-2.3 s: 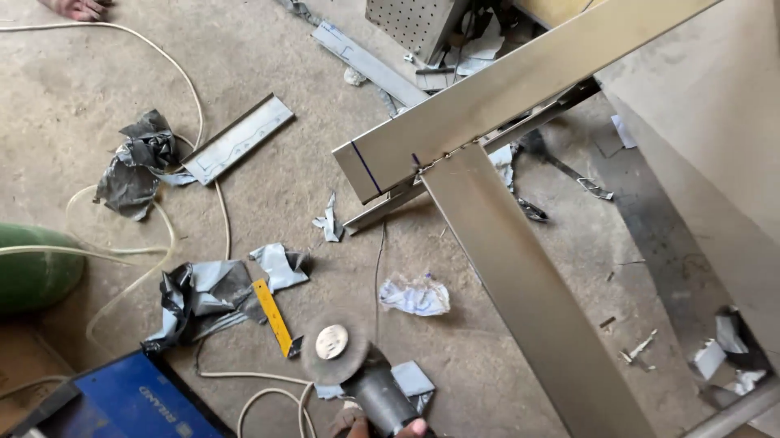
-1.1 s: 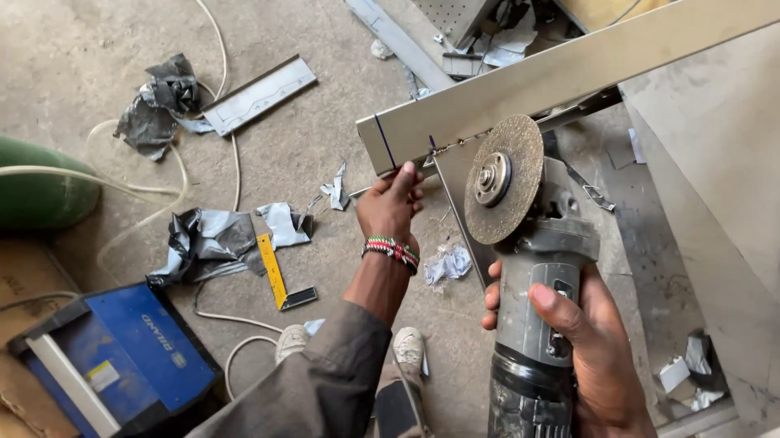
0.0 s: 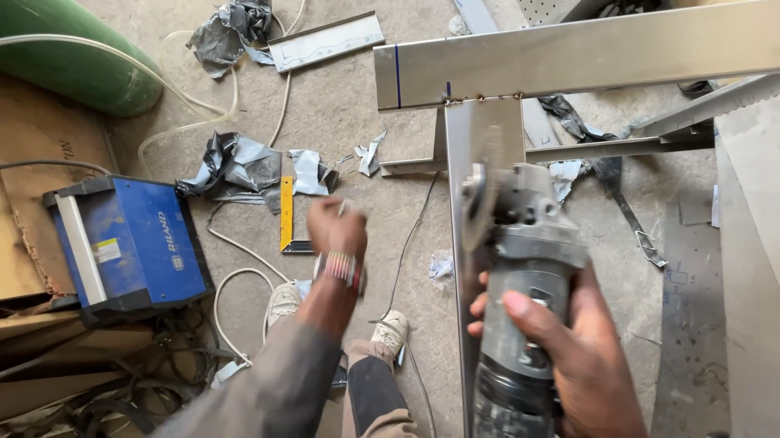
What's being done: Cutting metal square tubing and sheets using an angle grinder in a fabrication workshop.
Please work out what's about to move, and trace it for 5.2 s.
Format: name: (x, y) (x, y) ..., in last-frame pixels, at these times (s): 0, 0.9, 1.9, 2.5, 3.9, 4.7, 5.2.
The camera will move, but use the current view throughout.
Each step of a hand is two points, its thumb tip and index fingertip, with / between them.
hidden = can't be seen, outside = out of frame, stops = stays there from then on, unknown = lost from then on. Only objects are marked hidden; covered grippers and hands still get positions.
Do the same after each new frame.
grey and black angle grinder: (524, 298) (388, 254) (388, 250) (387, 250) (386, 245) (387, 248) (396, 284)
left hand: (361, 223)/(342, 200) (361, 412)/(350, 311) (347, 389)/(345, 297) (344, 393)/(342, 298) (340, 374)/(340, 288) (342, 380)/(339, 291) outside/(360, 348)
right hand: (496, 288)/(516, 234) (370, 220)/(415, 189) (380, 217)/(427, 186) (378, 218)/(423, 187) (380, 215)/(436, 180) (380, 217)/(431, 180) (385, 251)/(440, 202)

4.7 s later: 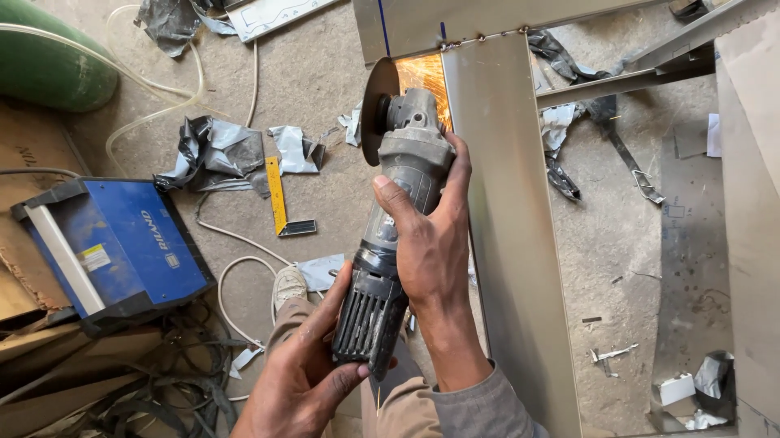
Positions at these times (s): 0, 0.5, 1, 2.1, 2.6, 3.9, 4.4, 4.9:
grey and black angle grinder: (397, 215) (413, 254) (453, 190) (424, 159) (414, 149) (387, 104) (359, 83) (327, 33)
left hand: (368, 363)/(349, 269) outside/(382, 327) outside/(398, 335) (145, 264)/(175, 248) (144, 273)/(172, 260) (132, 298)/(156, 287) (105, 296)/(131, 293) (93, 306)/(119, 299)
right hand: (386, 181)/(437, 133) (401, 218)/(450, 156) (402, 143)/(447, 92) (371, 113)/(422, 53) (356, 89)/(412, 43) (319, 38)/outside (300, 21)/outside outside

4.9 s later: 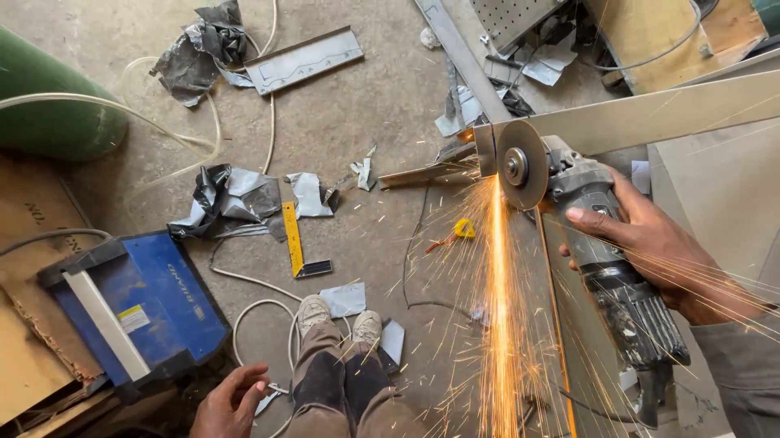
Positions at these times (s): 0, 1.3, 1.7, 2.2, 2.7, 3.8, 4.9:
grey and black angle grinder: (596, 237) (591, 226) (591, 216) (592, 205) (597, 184) (704, 17) outside
left hand: (263, 378)/(270, 368) (246, 370)/(251, 362) (242, 369)/(248, 363) (243, 373)/(246, 367) (226, 384)/(231, 375) outside (654, 121)/(660, 124)
right hand: (570, 206)/(592, 163) (564, 195)/(582, 148) (563, 189)/(568, 144) (567, 174)/(580, 128) (571, 152)/(587, 104) outside/(684, 23) outside/(439, 0)

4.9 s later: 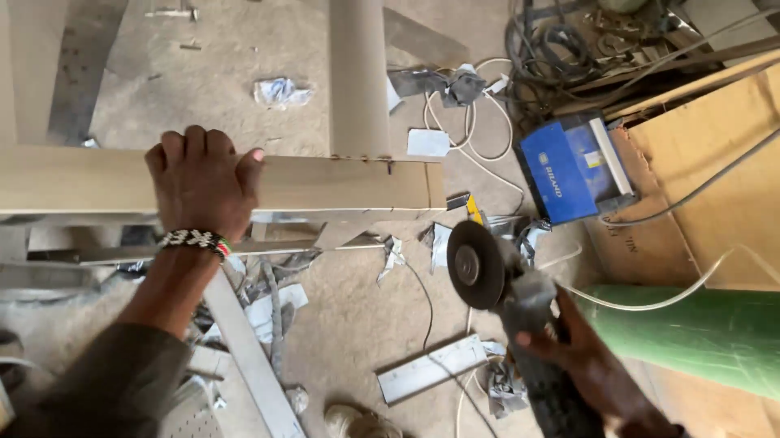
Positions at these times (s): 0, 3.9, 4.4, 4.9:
grey and black angle grinder: (534, 328) (444, 326) (440, 327) (438, 330)
right hand: (517, 336)/(522, 284) (432, 318)/(443, 289) (425, 317)/(438, 287) (425, 316)/(438, 286)

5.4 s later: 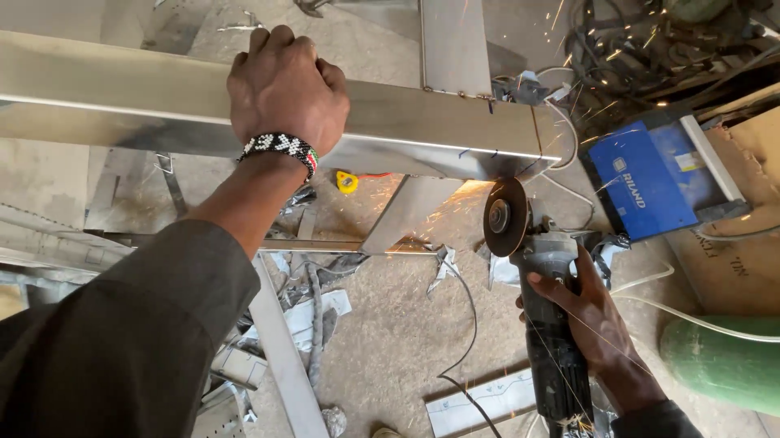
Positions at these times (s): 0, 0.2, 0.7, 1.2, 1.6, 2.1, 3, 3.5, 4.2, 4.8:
grey and black angle grinder: (548, 298) (542, 293) (534, 288) (554, 297) (554, 297) (573, 302) (571, 301) (588, 304) (572, 296) (570, 285)
right hand: (532, 280)/(540, 248) (527, 274)/(537, 249) (521, 267)/(535, 236) (540, 281)/(553, 248) (539, 282)/(550, 249) (556, 288)/(567, 247) (554, 283)/(563, 252) (576, 285)/(585, 242) (555, 276)/(566, 241) (554, 265)/(563, 232)

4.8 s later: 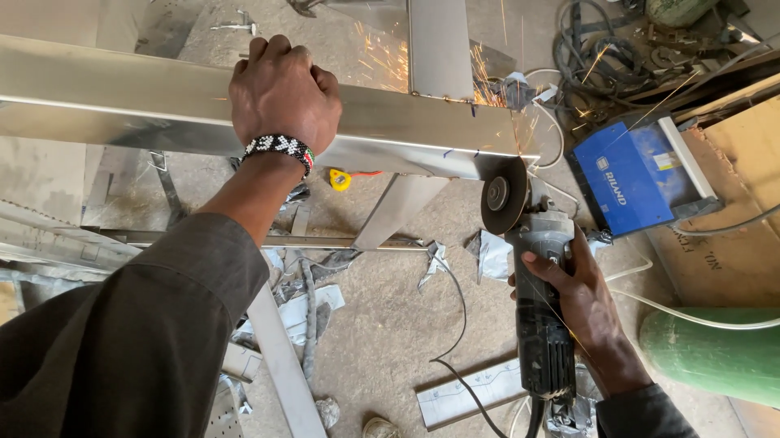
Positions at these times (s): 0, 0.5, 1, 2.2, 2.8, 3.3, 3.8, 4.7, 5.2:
grey and black angle grinder: (541, 275) (556, 278) (560, 265) (628, 256) (642, 256) (620, 264) (601, 275) (591, 274) (580, 264)
left hand: (314, 75)/(303, 84) (318, 73)/(304, 85) (321, 72)/(307, 76) (322, 81)/(325, 95) (342, 79)/(342, 93) unknown
right hand: (527, 257)/(537, 227) (541, 262)/(552, 232) (549, 257)/(558, 215) (627, 255)/(606, 206) (638, 253)/(606, 206) (606, 256)/(586, 214) (583, 266)/(568, 228) (573, 263)/(558, 230) (573, 257)/(548, 218)

